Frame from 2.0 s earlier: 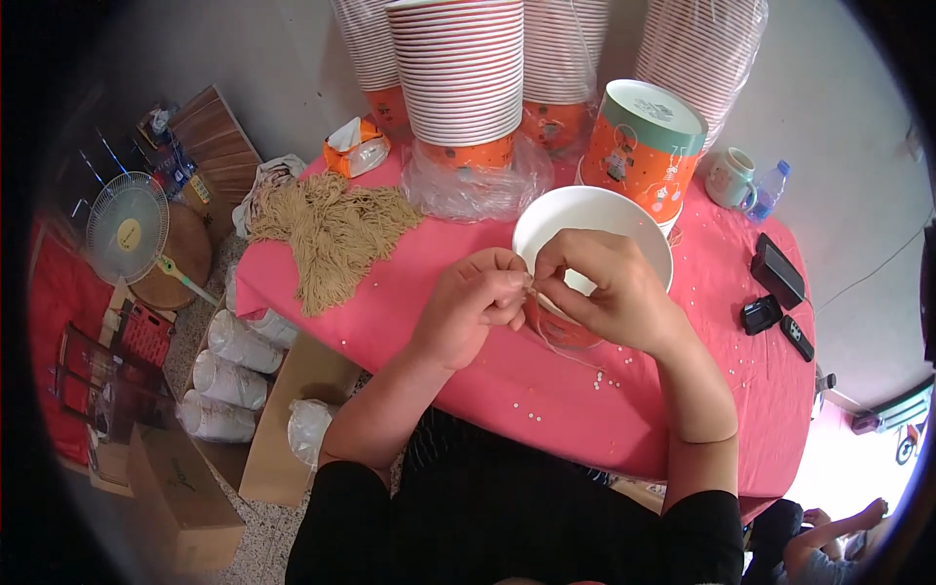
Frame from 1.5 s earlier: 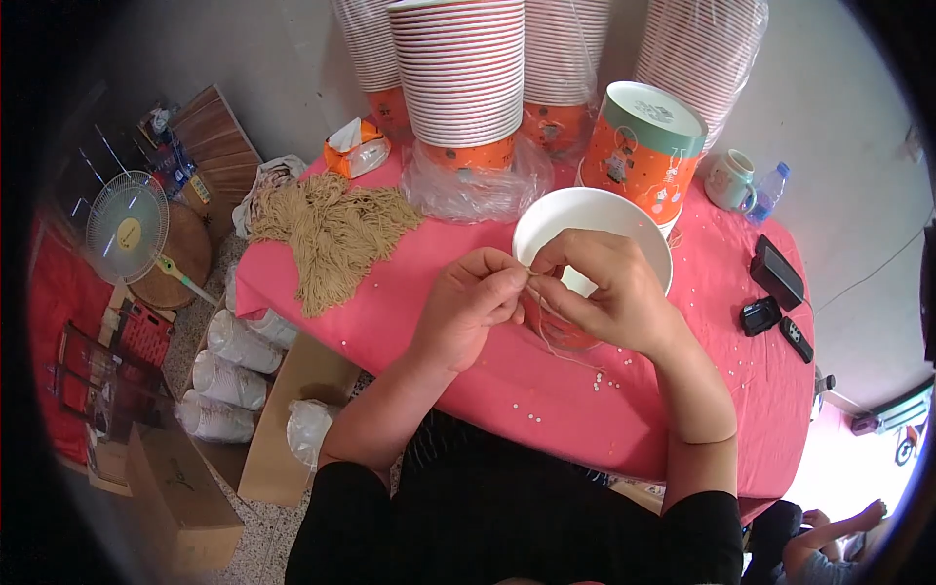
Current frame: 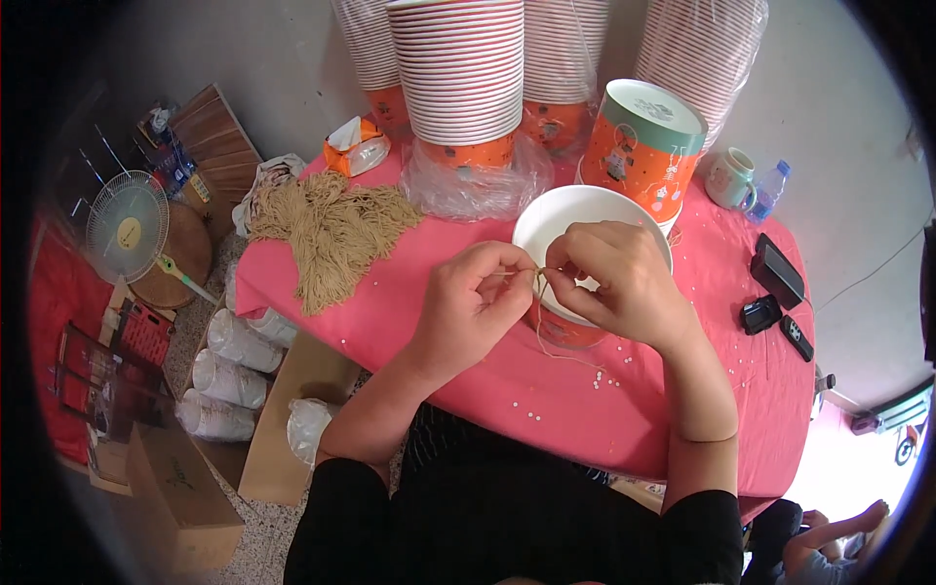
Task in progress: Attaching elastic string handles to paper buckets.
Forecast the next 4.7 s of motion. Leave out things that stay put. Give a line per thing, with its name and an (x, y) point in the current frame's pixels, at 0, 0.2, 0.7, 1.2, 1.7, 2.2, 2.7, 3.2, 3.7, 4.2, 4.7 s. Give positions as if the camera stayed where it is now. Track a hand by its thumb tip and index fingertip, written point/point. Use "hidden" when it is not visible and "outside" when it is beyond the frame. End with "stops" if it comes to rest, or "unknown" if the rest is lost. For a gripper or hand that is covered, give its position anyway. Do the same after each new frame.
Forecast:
orange paper bucket with green base: (586, 257) (586, 257) (586, 257) (586, 257) (586, 257) (586, 257) (586, 257) (586, 257) (586, 257) (554, 247) (552, 263)
tan elastic string: (540, 307) (541, 307) (544, 305) (569, 295) (566, 296) (599, 228) (616, 224) (616, 227) (628, 220) (623, 214) (650, 171)
left hand: (528, 277)/(528, 269) (526, 276)/(531, 264) (530, 272)/(535, 260) (540, 266)/(543, 245) (540, 259)/(543, 250) (527, 281)/(528, 275) (524, 288)/(531, 277) (529, 288)/(526, 285) (563, 340)/(567, 308) (481, 204)/(476, 188) (495, 217)/(494, 201)
right hand: (556, 277)/(565, 265) (558, 280)/(566, 266) (575, 273)/(580, 260) (586, 258)/(597, 252) (561, 277)/(564, 266) (621, 236)/(633, 231) (677, 190)/(685, 193) (681, 191)/(688, 190) (676, 192)/(683, 188) (652, 227)/(649, 204) (704, 183)/(699, 170)

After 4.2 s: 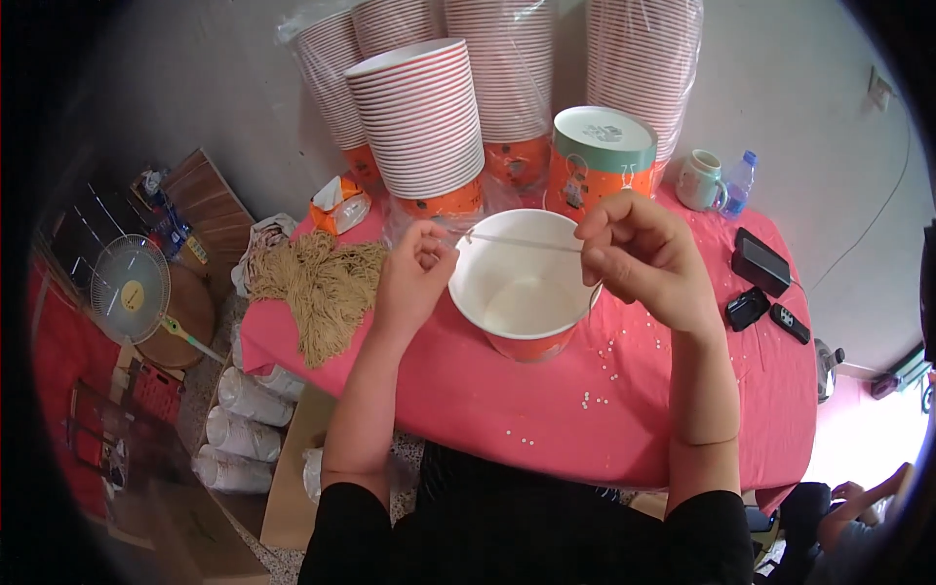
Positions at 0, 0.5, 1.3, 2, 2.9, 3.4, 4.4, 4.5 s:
tan elastic string: (563, 247) (584, 202) (578, 214) (574, 221) (577, 223) (583, 246) (539, 307) (538, 306)
left hand: (452, 252)/(446, 237) (466, 262)/(465, 248) (518, 225)/(512, 220) (529, 227)/(523, 223) (518, 223)/(516, 215) (581, 365)/(606, 371) (516, 327)/(514, 315) (515, 327)/(512, 315)
right hand: (593, 254)/(587, 232) (638, 201)/(630, 190) (629, 225)/(620, 213) (624, 234)/(613, 220) (632, 236)/(625, 219) (648, 198)/(642, 178) (532, 339)/(507, 297) (533, 334)/(510, 298)

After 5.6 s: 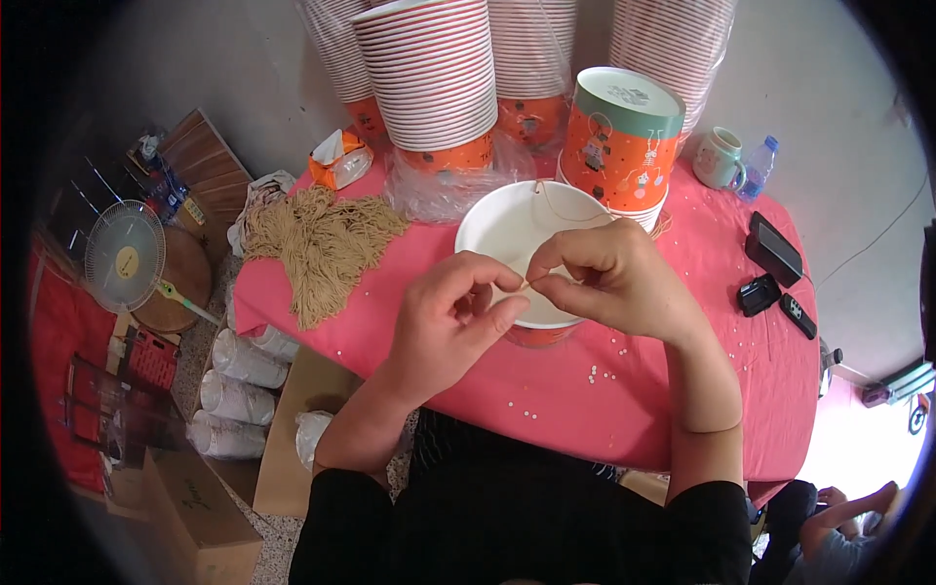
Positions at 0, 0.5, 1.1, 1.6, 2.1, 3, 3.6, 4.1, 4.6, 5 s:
orange paper bucket with green base: (535, 257) (520, 241) (532, 237) (542, 234) (545, 253) stops
tan elastic string: (544, 272) (591, 198) (606, 203) (611, 203) (581, 220) (487, 296) (516, 301) (519, 271) (530, 278) (527, 275)
left hand: (521, 308)/(510, 286) (511, 336)/(513, 325) unknown
right hand: (551, 279)/(544, 276) (565, 311)/(566, 307) (560, 327)/(567, 324) (554, 329)/(557, 328) (546, 328)/(540, 310) (565, 289)/(548, 271) (533, 288)/(527, 277) (557, 291)/(536, 261) (546, 260)/(532, 238) (548, 283)/(542, 267)

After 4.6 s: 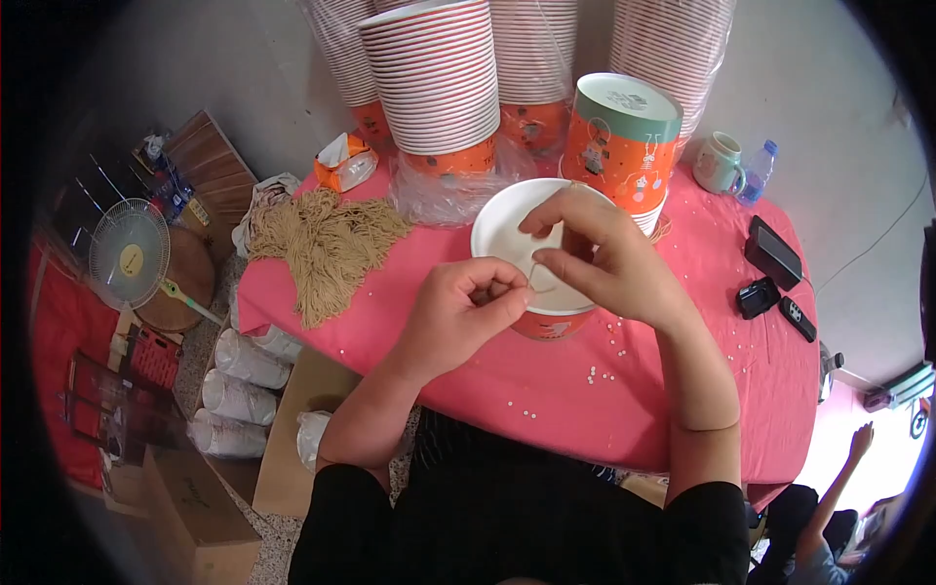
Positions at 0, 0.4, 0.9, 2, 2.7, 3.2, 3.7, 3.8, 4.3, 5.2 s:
tan elastic string: (532, 278) (530, 275) (536, 277) (514, 292) (509, 293) (503, 287) (505, 282) (502, 281) (510, 278) (521, 261)
left hand: (524, 293)/(526, 295) (507, 281)/(513, 282) (510, 293)/(516, 291) (510, 301)/(507, 295) (504, 296)/(501, 286) (489, 287)/(489, 283) (484, 278)/(495, 282) (481, 277)/(493, 280) (497, 281)/(500, 272) (499, 284)/(497, 277)
right hand: (548, 260)/(535, 238) (549, 283)/(544, 267) (568, 264)/(572, 255) (528, 290)/(532, 287) (512, 289)/(539, 299) (515, 295)/(517, 283) (524, 281)/(515, 275) (524, 284)/(515, 275) (529, 276)/(526, 271) (542, 255)/(549, 243)

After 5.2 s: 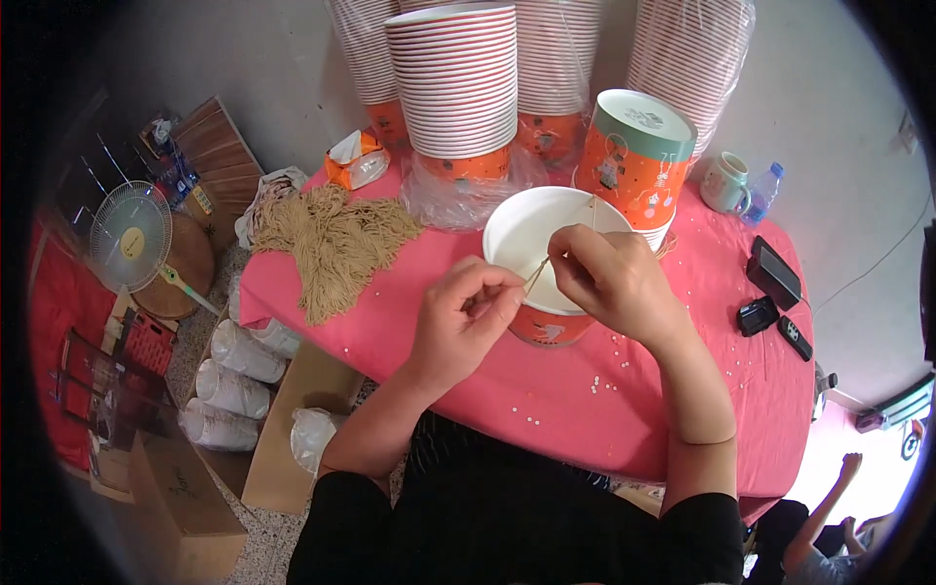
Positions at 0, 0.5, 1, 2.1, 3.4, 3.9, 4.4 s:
orange paper bucket with green base: (559, 263) (559, 263) (559, 263) (559, 263) (535, 288) (503, 256) (620, 142)
tan elastic string: (538, 269) (547, 266) (550, 260) (586, 235) (571, 246) (490, 211) (538, 223)
left hand: (514, 290)/(513, 283) (533, 282)/(529, 277) (517, 291)/(511, 287) (510, 304)/(505, 302) (464, 271)/(457, 262) (404, 228)/(421, 220) (500, 216)/(504, 205)
right hand: (559, 265)/(567, 253) (556, 276)/(564, 263) (591, 259)/(590, 243) (639, 202)/(646, 193) (650, 258)/(656, 250) (595, 307)/(574, 242) (717, 92)/(711, 95)

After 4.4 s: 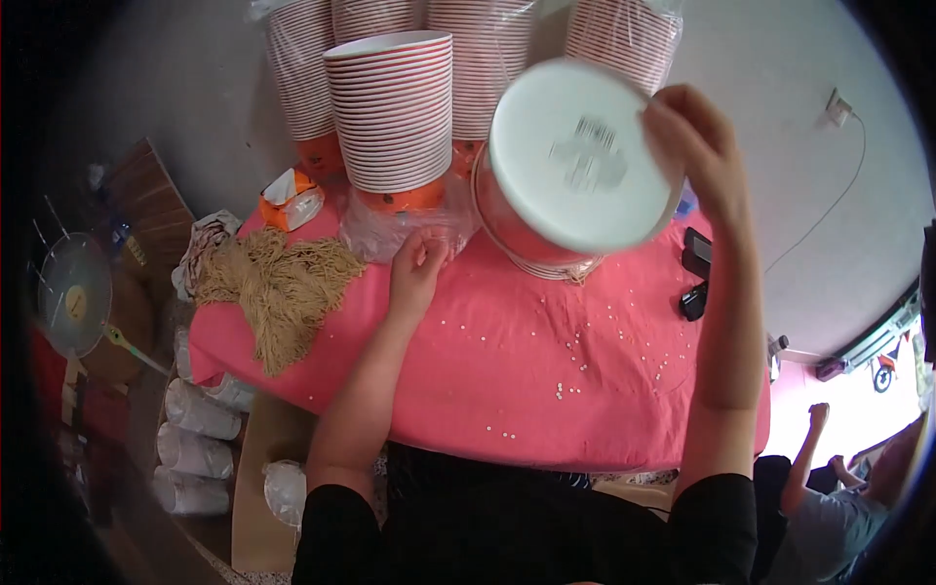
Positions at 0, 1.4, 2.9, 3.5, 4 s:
orange paper bucket with green base: (573, 168) (574, 172) (547, 171) stops
tan elastic string: (505, 252) (571, 252) stops
left hand: (446, 243)/(449, 232) (481, 288)/(484, 283) (492, 296)/(492, 291) (493, 289)/(490, 287) (401, 228)/(404, 217)
right hand: (657, 111)/(650, 113) (630, 134)/(621, 145) (415, 42)/(413, 27) (407, 43)/(421, 29) (517, 18)/outside

